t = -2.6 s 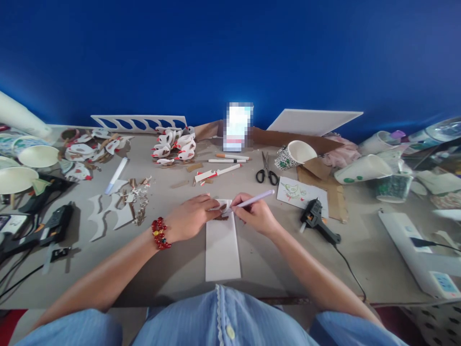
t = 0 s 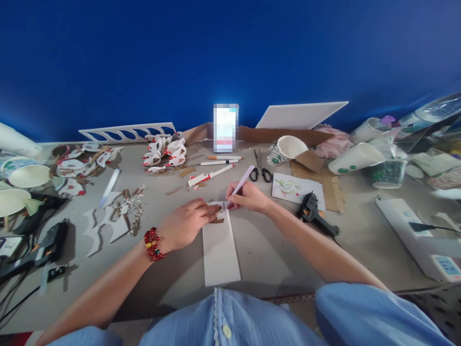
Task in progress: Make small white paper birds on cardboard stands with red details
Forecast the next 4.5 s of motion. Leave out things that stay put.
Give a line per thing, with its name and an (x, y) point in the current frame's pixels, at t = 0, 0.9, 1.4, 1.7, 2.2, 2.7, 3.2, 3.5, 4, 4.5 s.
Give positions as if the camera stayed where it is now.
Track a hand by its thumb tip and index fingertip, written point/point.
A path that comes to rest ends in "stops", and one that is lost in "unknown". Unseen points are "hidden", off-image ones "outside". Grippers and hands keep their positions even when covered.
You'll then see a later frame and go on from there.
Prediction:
light purple pen: (239, 185) (236, 183) (230, 185) (235, 182) (233, 183) (234, 182) (233, 182) (230, 182) (229, 178) (224, 176)
right hand: (230, 200)/(230, 200) (230, 197)/(229, 198) (228, 199)/(226, 201) (229, 197)/(228, 198) (228, 197)/(227, 197) (228, 197)/(227, 198) (227, 197)/(227, 198) (226, 195)/(226, 196) (225, 192)/(225, 193) (221, 190)/(222, 190)

